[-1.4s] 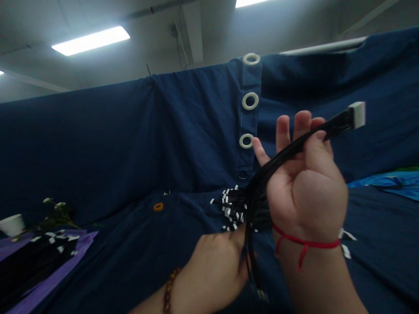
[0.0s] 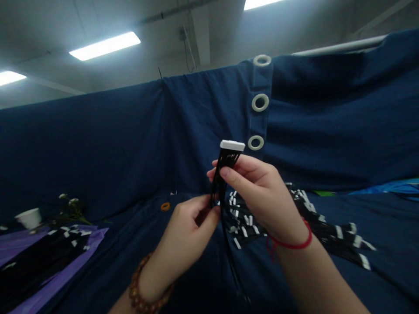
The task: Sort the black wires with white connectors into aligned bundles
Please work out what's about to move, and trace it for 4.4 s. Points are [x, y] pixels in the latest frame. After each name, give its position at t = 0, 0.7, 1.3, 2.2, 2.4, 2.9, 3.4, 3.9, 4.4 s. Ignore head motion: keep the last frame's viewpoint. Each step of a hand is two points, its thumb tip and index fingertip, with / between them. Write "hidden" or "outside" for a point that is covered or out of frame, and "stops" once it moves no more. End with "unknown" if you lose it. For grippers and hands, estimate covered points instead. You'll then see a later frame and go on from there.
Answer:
black wire harness with white connectors: [221, 196] [213, 220] [213, 221] [215, 205] [209, 214] [204, 225] [200, 222] [205, 231] [187, 215]
left hand: [221, 206]/[226, 205] [209, 204]/[211, 203] [213, 213]/[219, 205] [222, 227]/[209, 217] [222, 217]/[214, 211] [216, 219]/[219, 206] [212, 205]/[208, 192] [216, 221]/[218, 206] [198, 191]/[195, 189]
right hand: [220, 170]/[211, 167] [209, 197]/[207, 206] [213, 217]/[204, 213] [213, 181]/[214, 181] [206, 190]/[216, 196] [201, 208]/[201, 209] [206, 193]/[208, 199] [209, 200]/[206, 195] [189, 223]/[191, 200]

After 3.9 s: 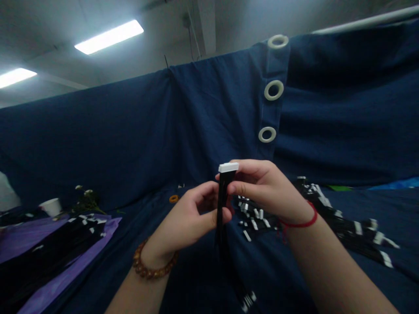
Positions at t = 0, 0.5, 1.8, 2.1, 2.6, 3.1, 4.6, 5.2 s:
black wire harness with white connectors: [221, 222] [201, 206] [224, 197] [229, 186] [224, 180] [237, 198] [225, 202] [219, 210]
left hand: [233, 212]/[233, 198] [211, 182]/[207, 180] [235, 205]/[229, 186] [220, 194]/[223, 193] [226, 195]/[229, 199] [235, 209]/[229, 214] [225, 203]/[219, 190] [234, 212]/[230, 178]
right hand: [225, 191]/[222, 186] [205, 214]/[204, 191] [229, 168]/[228, 178] [233, 163]/[232, 171] [227, 168]/[218, 175] [238, 173]/[230, 171] [225, 177]/[223, 178] [213, 188]/[214, 189]

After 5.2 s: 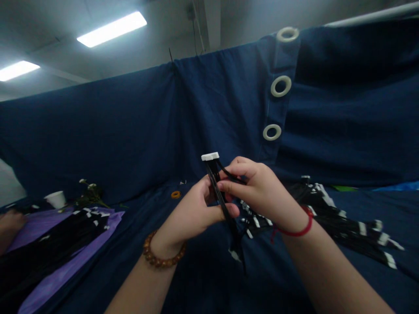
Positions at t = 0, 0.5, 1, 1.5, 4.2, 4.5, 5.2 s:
black wire harness with white connectors: [225, 207] [218, 199] [222, 202] [238, 173] [243, 286] [243, 285] [243, 295]
left hand: [241, 208]/[235, 174] [230, 190]/[223, 184] [203, 169]/[208, 170] [187, 172]/[193, 172] unknown
right hand: [218, 184]/[219, 186] [227, 160]/[222, 186] [221, 202]/[210, 192] [268, 196]/[263, 207] [270, 299]/[255, 292] [268, 300]/[253, 294] [270, 304]/[254, 295]

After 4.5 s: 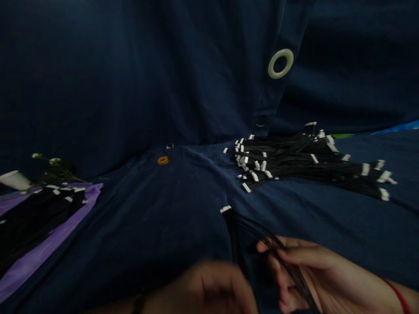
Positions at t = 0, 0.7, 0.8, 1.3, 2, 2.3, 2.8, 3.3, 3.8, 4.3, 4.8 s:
black wire harness with white connectors: [245, 240] [245, 248] [245, 249] [244, 251] [233, 242] [226, 243] [222, 224] [224, 216] [227, 212] [225, 211] [228, 256]
right hand: [274, 250]/[258, 248] [275, 253]/[259, 248] [275, 253]/[258, 247] [276, 253]/[259, 250] [269, 269]/[260, 295] [273, 279]/[261, 296] [321, 272]/[298, 244] [359, 257]/[330, 227] [351, 228]/[338, 207] [363, 212]/[347, 194] [273, 204]/[262, 196]

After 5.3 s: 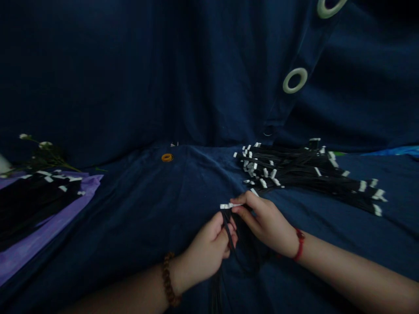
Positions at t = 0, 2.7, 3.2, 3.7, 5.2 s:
black wire harness with white connectors: [234, 251] [251, 248] [249, 255] [247, 252] [228, 262]
left hand: [233, 225]/[236, 227] outside [237, 231]/[236, 215] [235, 210]/[229, 230] [233, 222]/[231, 223]
right hand: [237, 208]/[234, 207] [239, 212]/[242, 209] [239, 218]/[241, 214] [239, 221]/[241, 217] [244, 260]/[229, 227]

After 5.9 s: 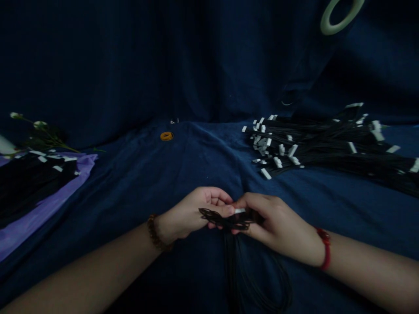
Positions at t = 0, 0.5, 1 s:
black wire harness with white connectors: [236, 251] [236, 251] [238, 241]
left hand: [238, 210]/[234, 207] [240, 216]/[235, 212] [230, 212]/[234, 207]
right hand: [234, 229]/[233, 216] [233, 224]/[238, 221] [230, 212]/[241, 211]

